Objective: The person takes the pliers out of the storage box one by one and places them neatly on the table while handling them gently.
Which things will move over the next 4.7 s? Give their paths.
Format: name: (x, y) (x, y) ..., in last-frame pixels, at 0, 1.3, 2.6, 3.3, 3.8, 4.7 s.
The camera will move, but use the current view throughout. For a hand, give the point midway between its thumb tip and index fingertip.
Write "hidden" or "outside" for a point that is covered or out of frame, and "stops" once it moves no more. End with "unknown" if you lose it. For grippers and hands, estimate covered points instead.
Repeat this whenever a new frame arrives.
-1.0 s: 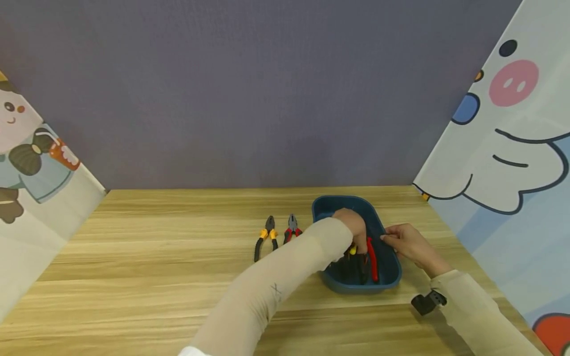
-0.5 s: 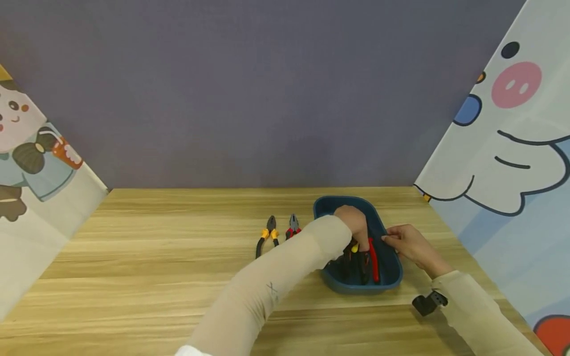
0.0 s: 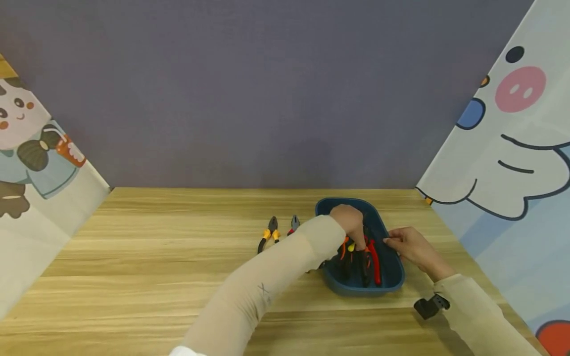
yellow and black needle-nose pliers: (352, 246) (343, 227) (304, 233) (285, 235) (269, 234) (252, 234)
left hand: (358, 244) (341, 248) (302, 259) (283, 261) (269, 259) (254, 256)

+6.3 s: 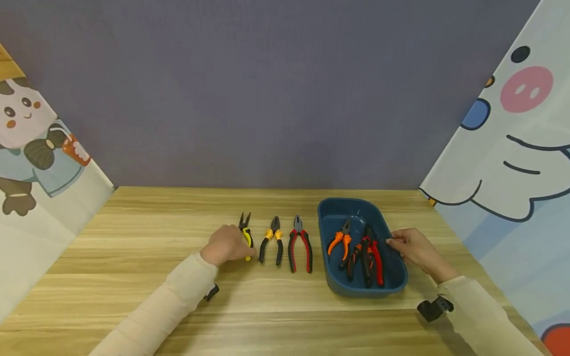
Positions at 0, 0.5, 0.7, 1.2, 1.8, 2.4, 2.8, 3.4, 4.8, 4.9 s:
left hand: (247, 256) (246, 251) (246, 250) (245, 248) (244, 245) (246, 252) (244, 249) (253, 244) (300, 232) (306, 232)

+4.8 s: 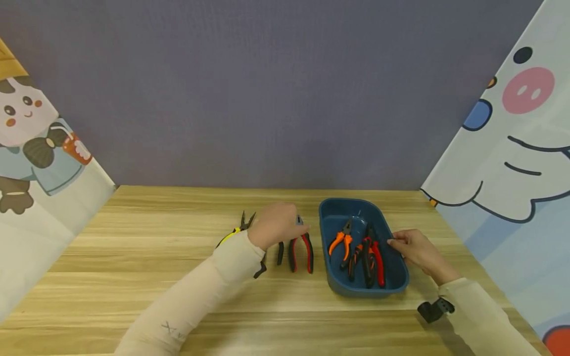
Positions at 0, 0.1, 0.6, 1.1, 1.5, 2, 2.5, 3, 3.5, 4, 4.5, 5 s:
orange-handled long-nose pliers: (343, 240) (343, 240) (343, 240) (343, 240) (344, 240) (346, 240) (348, 240) (347, 241) (348, 241) (348, 241) (354, 240) (358, 236)
left hand: (301, 232) (307, 232) (338, 237) (353, 249) (355, 251) (352, 255) (354, 256) (353, 258) (355, 257) (356, 257) (361, 253) (362, 255)

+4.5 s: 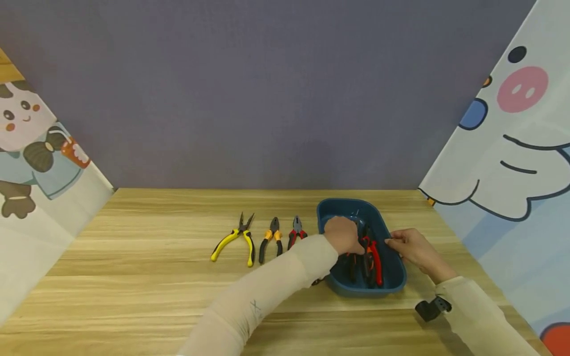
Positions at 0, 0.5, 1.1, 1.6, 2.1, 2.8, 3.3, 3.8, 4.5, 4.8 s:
orange-handled long-nose pliers: (351, 240) (354, 236) (339, 241) (313, 244) (290, 245) (256, 247) (234, 245) (219, 242) (204, 241) (200, 241)
left hand: (359, 253) (360, 255) (341, 257) (314, 260) (289, 260) (257, 260) (234, 257) (219, 253) (205, 251) (201, 250)

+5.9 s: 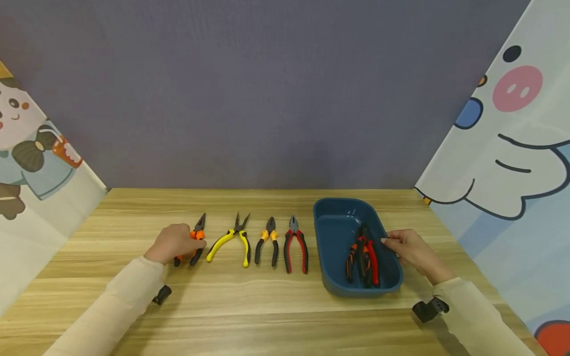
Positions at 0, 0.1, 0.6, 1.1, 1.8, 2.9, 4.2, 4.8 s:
left hand: (197, 249) (197, 248) (199, 250) (198, 254) (199, 247) (251, 236) (344, 255) (376, 273)

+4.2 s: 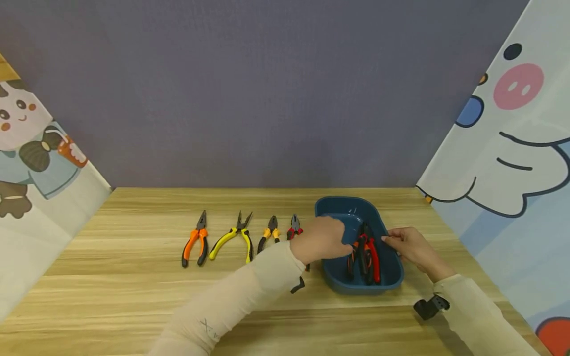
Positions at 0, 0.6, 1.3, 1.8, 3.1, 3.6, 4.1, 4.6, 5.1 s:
red and black cutting pliers: (368, 251) (368, 251) (368, 251) (369, 242) (369, 244) (365, 244) (360, 246) stops
left hand: (345, 252) (377, 271) (383, 270) (387, 268) (383, 265) (381, 265) (368, 265) stops

